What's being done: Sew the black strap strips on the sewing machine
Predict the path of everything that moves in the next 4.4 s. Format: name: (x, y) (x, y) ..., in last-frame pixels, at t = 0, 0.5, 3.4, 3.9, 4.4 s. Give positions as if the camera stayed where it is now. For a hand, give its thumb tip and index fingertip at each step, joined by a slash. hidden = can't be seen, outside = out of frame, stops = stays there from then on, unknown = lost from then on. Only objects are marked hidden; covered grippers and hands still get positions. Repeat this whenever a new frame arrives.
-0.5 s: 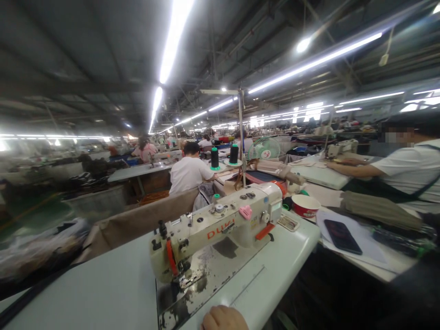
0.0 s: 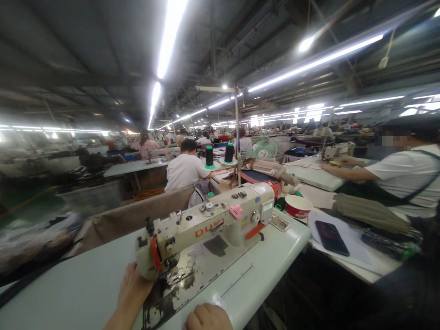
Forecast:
sewing machine handwheel: (272, 191) (272, 191) hidden hidden (256, 195)
right hand: (178, 318)/(192, 324) (186, 325)/(192, 328) unknown

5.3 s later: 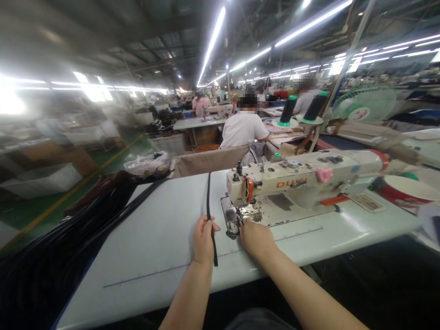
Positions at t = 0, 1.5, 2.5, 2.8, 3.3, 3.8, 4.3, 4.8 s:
metal thread snips: (240, 218) (242, 230) (238, 232) (236, 233) (243, 229) hidden hidden hidden
black strap strip: (209, 215) (222, 221) (227, 221) (228, 222) (226, 223) (233, 219) (237, 215) (236, 215)
left hand: (210, 219)/(213, 219) (229, 235)/(227, 227) (234, 234)/(233, 228) (236, 236)/(234, 229) (232, 236)/(231, 230) (240, 240)/(240, 235) (225, 235)/(220, 221) (239, 234)/(231, 212)
right hand: (243, 226)/(247, 227) (241, 233)/(242, 233) (242, 232)/(241, 236) (241, 234)/(241, 239) (241, 232)/(247, 237) (251, 251)/(232, 246) (259, 248)/(242, 241) (252, 242)/(240, 234)

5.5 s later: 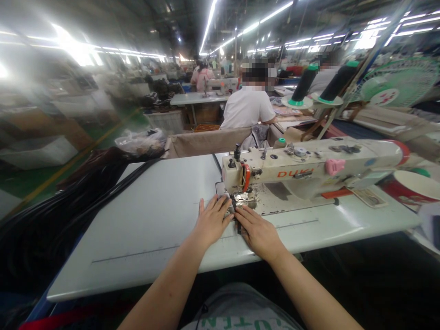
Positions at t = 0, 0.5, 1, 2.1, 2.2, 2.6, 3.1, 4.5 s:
black strap strip: (232, 199) (232, 200) (234, 201) (221, 166) (220, 165) stops
left hand: (230, 214)/(231, 200) (231, 214)/(231, 199) (231, 218)/(232, 200) (230, 214)/(234, 203) (230, 213)/(233, 202) (233, 215)/(233, 201) (227, 209)/(230, 211) (240, 247)/(236, 246)
right hand: (244, 226)/(234, 213) (242, 228)/(233, 213) (240, 229)/(234, 219) (248, 230)/(239, 224) (248, 230)/(239, 225) (254, 240)/(243, 236) (282, 295)/(271, 286) (258, 265)/(265, 277)

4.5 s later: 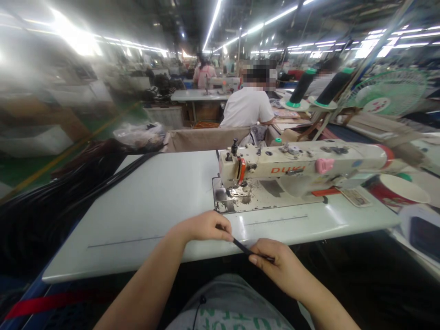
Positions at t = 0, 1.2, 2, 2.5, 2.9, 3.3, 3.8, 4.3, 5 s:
metal thread snips: hidden hidden hidden hidden (220, 210) (206, 210) (198, 210) (201, 216) (197, 219)
black strap strip: (218, 157) hidden hidden hidden (185, 172) (169, 184) (165, 194) (174, 206) (176, 208)
black strap strip: (244, 248) (233, 207) (233, 205) (235, 206) (230, 210) stops
right hand: (249, 252)/(254, 263) (236, 219)/(233, 210) (236, 218)/(233, 208) (238, 217)/(235, 208) (218, 210)/(217, 218) (204, 203)/(203, 215) (198, 204)/(199, 217) (201, 220)/(204, 226) (197, 220)/(202, 228)

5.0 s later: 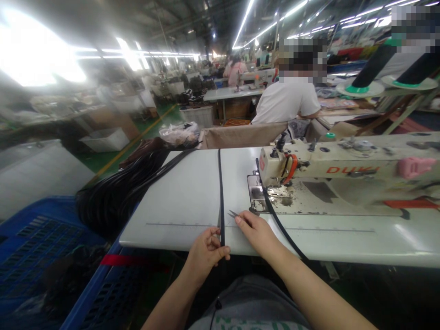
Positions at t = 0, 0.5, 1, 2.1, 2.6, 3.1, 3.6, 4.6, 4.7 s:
metal thread snips: (234, 215) (234, 222) (233, 227) hidden hidden hidden hidden hidden hidden
black strap strip: (274, 214) (274, 214) (274, 214) (269, 210) (269, 206) (272, 205) (273, 207) (278, 216) (281, 214)
left hand: (232, 246)/(223, 233) (228, 247)/(226, 234) (234, 251)/(233, 234) (84, 245)/(84, 248) unknown
right hand: (235, 217)/(239, 226) (235, 224)/(239, 233) (234, 227)/(238, 235) (278, 231)/(273, 213) (278, 228)/(272, 214) (278, 231)/(273, 215) (280, 232)/(273, 215) (279, 233)/(275, 218) (284, 230)/(278, 221)

